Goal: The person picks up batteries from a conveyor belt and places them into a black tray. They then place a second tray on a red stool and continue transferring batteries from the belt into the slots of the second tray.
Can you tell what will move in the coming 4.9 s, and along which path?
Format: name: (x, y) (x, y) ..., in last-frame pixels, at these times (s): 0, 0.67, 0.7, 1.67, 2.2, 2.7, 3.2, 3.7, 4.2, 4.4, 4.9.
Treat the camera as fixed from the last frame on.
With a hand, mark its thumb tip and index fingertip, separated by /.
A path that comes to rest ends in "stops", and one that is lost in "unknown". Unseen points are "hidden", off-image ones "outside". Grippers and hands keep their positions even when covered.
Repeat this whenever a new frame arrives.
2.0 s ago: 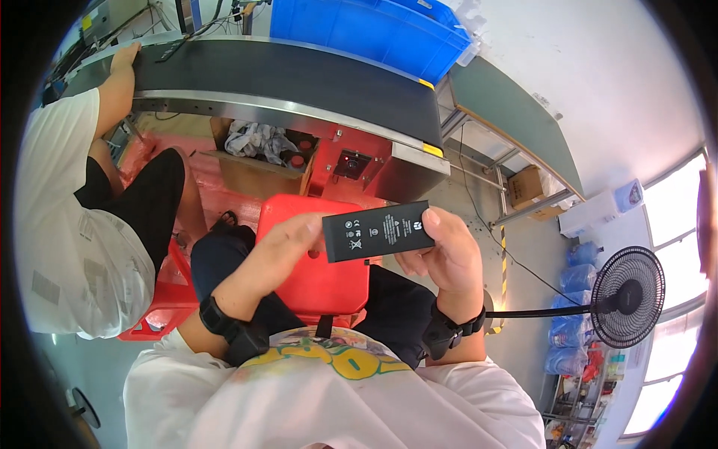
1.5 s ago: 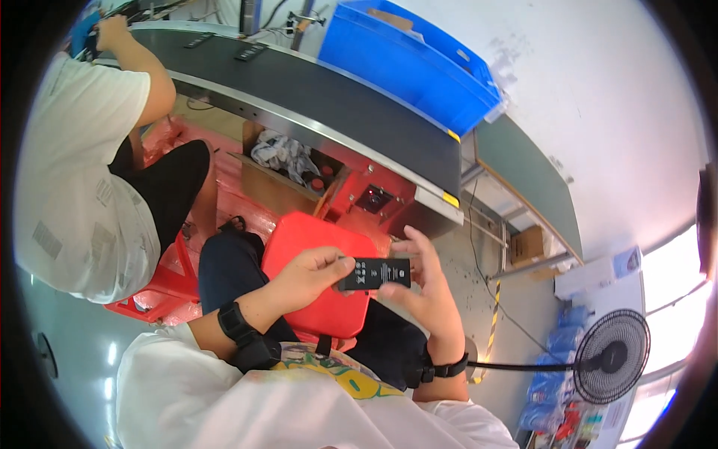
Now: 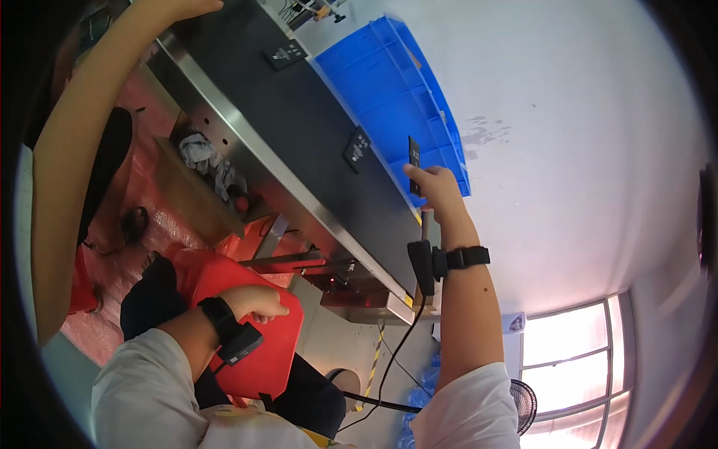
black slotted tray with white label: hidden hidden hidden hidden hidden (200, 97) (200, 97) (272, 161) (288, 179) (293, 187) (320, 231)
black phone battery: (414, 166) (393, 202) (395, 203) (397, 196) (392, 197) (281, 292) (361, 211) (382, 212) (393, 228) (347, 255) (346, 281)
left hand: (289, 314)/(269, 323) (263, 305)/(250, 302) (263, 305)/(250, 302) (266, 306)/(253, 301) (318, 303)/(305, 310) (274, 231)/(308, 277) (259, 216)/(308, 252) (191, 195)/(258, 188) (305, 279)/(309, 231) (299, 286)/(305, 239) (319, 327)/(330, 283)
right hand: (407, 165)/(416, 184) (386, 192)/(399, 207) (388, 194)/(399, 208) (390, 189)/(398, 201) (397, 200)/(391, 208) (289, 317)/(290, 275) (348, 223)/(359, 228) (378, 205)/(394, 221) (388, 244)/(391, 243) (342, 286)/(349, 268) (341, 311)/(364, 293)

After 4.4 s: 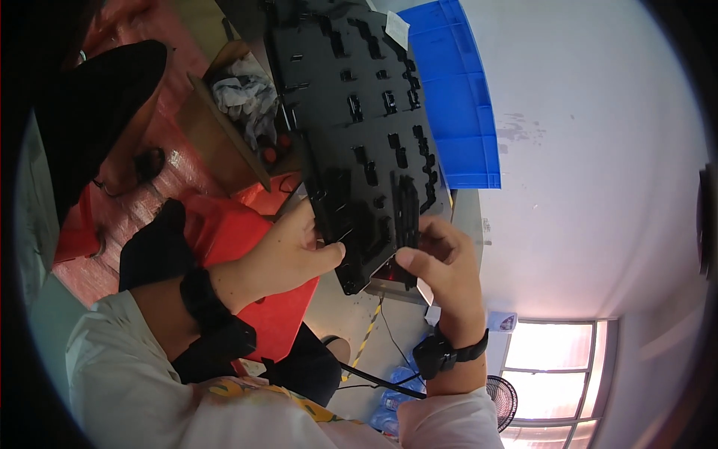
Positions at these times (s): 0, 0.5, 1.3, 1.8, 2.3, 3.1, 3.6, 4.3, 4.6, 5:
black slotted tray with white label: (357, 140) (379, 193) (382, 201) (383, 214) (390, 225) (406, 284) (402, 319) (414, 313) (442, 291) (459, 245)
black phone battery: (406, 222) (391, 249) (442, 225) (442, 202) (413, 187) (425, 264) (423, 292) (429, 287) (461, 270) (471, 239)
black phone battery: hidden hidden hidden (427, 250) (425, 263) (407, 340) (404, 358) (406, 346) (434, 317) (452, 268)
black phone battery: hidden hidden (408, 253) (400, 261) (391, 273) (351, 309) (348, 324) (379, 313) (407, 280) (437, 237)
black phone battery: hidden hidden (378, 268) (375, 280) (363, 274) (341, 304) (342, 324) (391, 304) (416, 268) (445, 222)
left hand: (347, 247)/(361, 198) (357, 295)/(376, 249) (354, 312)/(375, 259) (354, 324)/(374, 278) (346, 315)/(371, 278) (365, 323)/(370, 298) (359, 333)/(355, 320) (337, 290)/(335, 297) (256, 256)/(248, 244) (250, 263)/(259, 231)
right hand: (398, 253)/(402, 236) (383, 281)/(406, 265) (434, 244)/(449, 243) (431, 220)/(446, 219) (444, 269)/(451, 265) (407, 351)/(404, 327) (411, 369)/(413, 347) (413, 363)/(411, 347) (438, 333)/(438, 321) (456, 278)/(455, 274)

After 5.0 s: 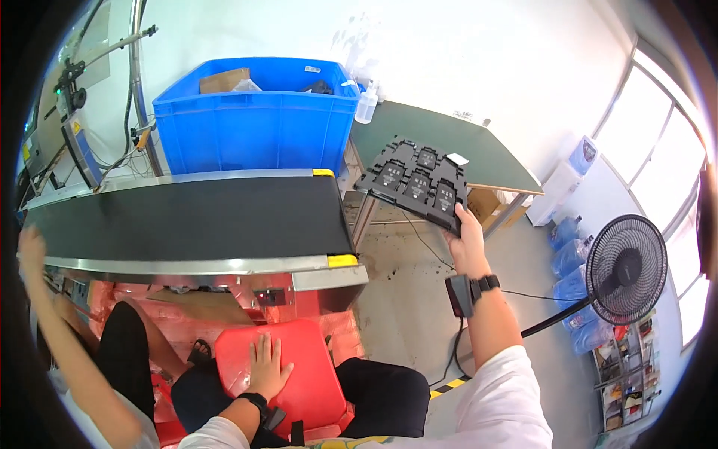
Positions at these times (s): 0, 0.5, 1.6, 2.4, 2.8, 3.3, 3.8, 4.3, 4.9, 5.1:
black slotted tray with white label: (417, 180) (397, 151) stops
left hand: (292, 366)/(277, 341) (294, 373)/(278, 347) (283, 358)/(280, 350) (311, 365)/(307, 370) (302, 356)/(301, 358) (298, 367)/(292, 385) (299, 366)/(296, 381) (293, 362)/(291, 381) (295, 370)/(291, 377) (296, 367)/(288, 374)
right hand: (459, 204)/(455, 200) (410, 162)/(416, 167) (337, 397)/(327, 360) (344, 399)/(339, 359) (339, 401)/(337, 361) stops

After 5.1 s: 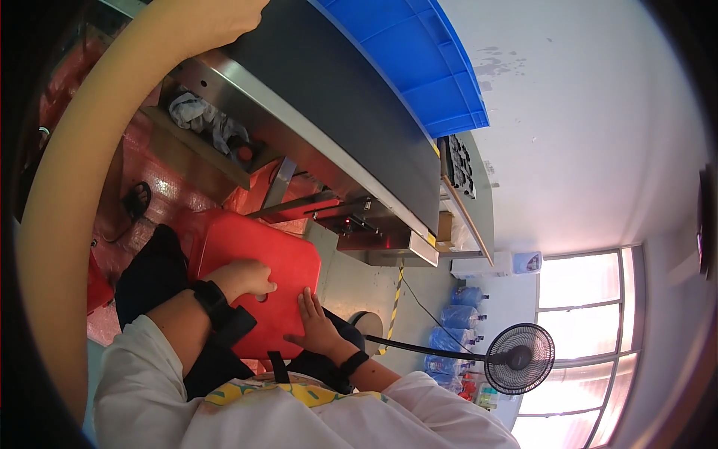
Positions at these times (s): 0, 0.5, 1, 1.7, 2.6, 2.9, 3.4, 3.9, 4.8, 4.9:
black phone battery: hidden hidden (265, 96) (265, 96) (427, 192) (436, 190) (286, 294) (265, 294) (238, 299) (239, 298)
left hand: (274, 287)/(257, 289) (273, 277)/(262, 286) (269, 272)/(250, 287) (268, 270)/(252, 288) (276, 271)/(257, 283) (281, 278)/(261, 285) (287, 223)/(347, 259) (294, 241)/(324, 276) (281, 247)/(297, 274) (283, 248)/(297, 272)
right hand: (288, 338)/(303, 295) (354, 328)/(348, 322) (471, 197)/(470, 197) (441, 182)/(450, 171) (433, 204)/(436, 219) (443, 205)/(441, 214) (330, 321)/(335, 284) (472, 202)/(471, 198) (453, 168)/(456, 177) (452, 163)/(456, 164)

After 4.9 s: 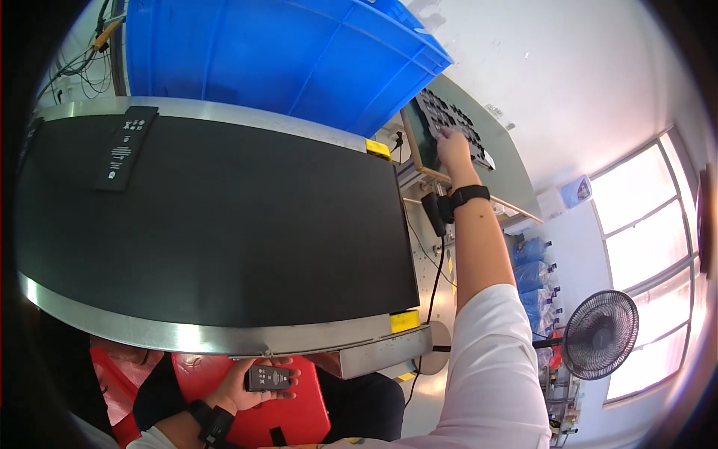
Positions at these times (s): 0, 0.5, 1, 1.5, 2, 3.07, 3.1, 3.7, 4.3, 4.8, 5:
black slotted tray: hidden hidden hidden hidden (86, 246) (86, 246) (86, 246) (86, 246) (203, 237) (240, 355) (274, 374)
black phone battery: (268, 378) (284, 370) (303, 349) (304, 348) hidden hidden hidden hidden hidden hidden hidden
black phone battery: (125, 148) (125, 148) (309, 176) (249, 408) (246, 435) (372, 183) (373, 179) (307, 172) (366, 228) (308, 432) (293, 445)
left hand: (255, 349)/(286, 362) (260, 345)/(297, 363) (269, 340)/(300, 358) (226, 340)/(290, 365) (231, 349)/(303, 406) (268, 355)/(324, 370) (268, 355)/(324, 370) (245, 404)/(295, 377) (212, 333)/(213, 284) (219, 446)/(246, 427) outside/(273, 444)
right hand: (436, 137)/(443, 135) (444, 159)/(438, 156) (308, 169)/(348, 174) (286, 422)/(267, 388) (298, 439)/(280, 399) (395, 165)/(416, 178) (395, 162)/(414, 176) (326, 164)/(365, 156) (379, 193)/(369, 204) outside outside

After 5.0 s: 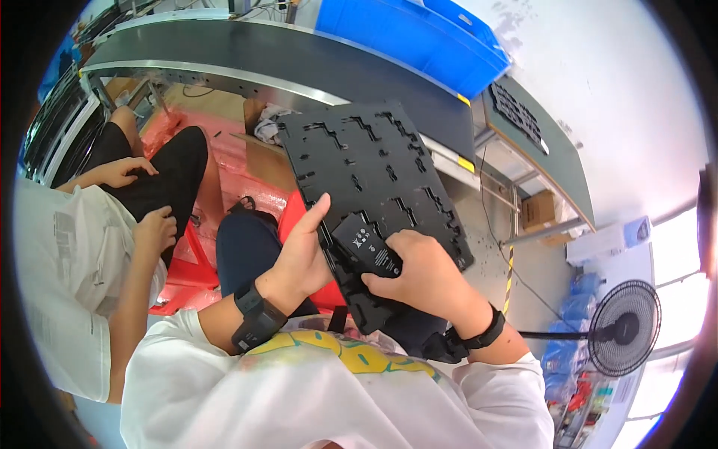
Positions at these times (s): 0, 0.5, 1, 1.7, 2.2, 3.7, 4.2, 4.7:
black slotted tray: (372, 208) (373, 228) (362, 227) (365, 236) (382, 251) (399, 251) (405, 255) (404, 254)
black phone battery: (367, 246) (434, 257) (438, 255) (471, 256) (497, 248) (402, 270) (442, 218) (414, 219)
black phone battery: hidden hidden hidden (413, 250) (427, 299) hidden (448, 305) (450, 294)
black phone battery: hidden hidden (385, 272) (371, 277) (380, 303) (415, 319) (417, 309) (418, 310)
black phone battery: hidden (359, 283) (348, 286) (333, 291) (341, 306) (377, 314) stops
left hand: (331, 195)/(371, 199) (351, 253)/(374, 248) (350, 256)/(365, 252) (338, 261)/(358, 255) (345, 277)/(365, 271) (367, 289)/(387, 288) (370, 292)/(389, 288) (369, 292)/(388, 294)
right hand: (373, 280)/(392, 255) (421, 283)/(437, 272) (428, 278)/(451, 266) (456, 275)/(472, 261) (485, 268)/(495, 257) (406, 287)/(423, 255) (438, 241)/(453, 224) (425, 209)/(440, 232)

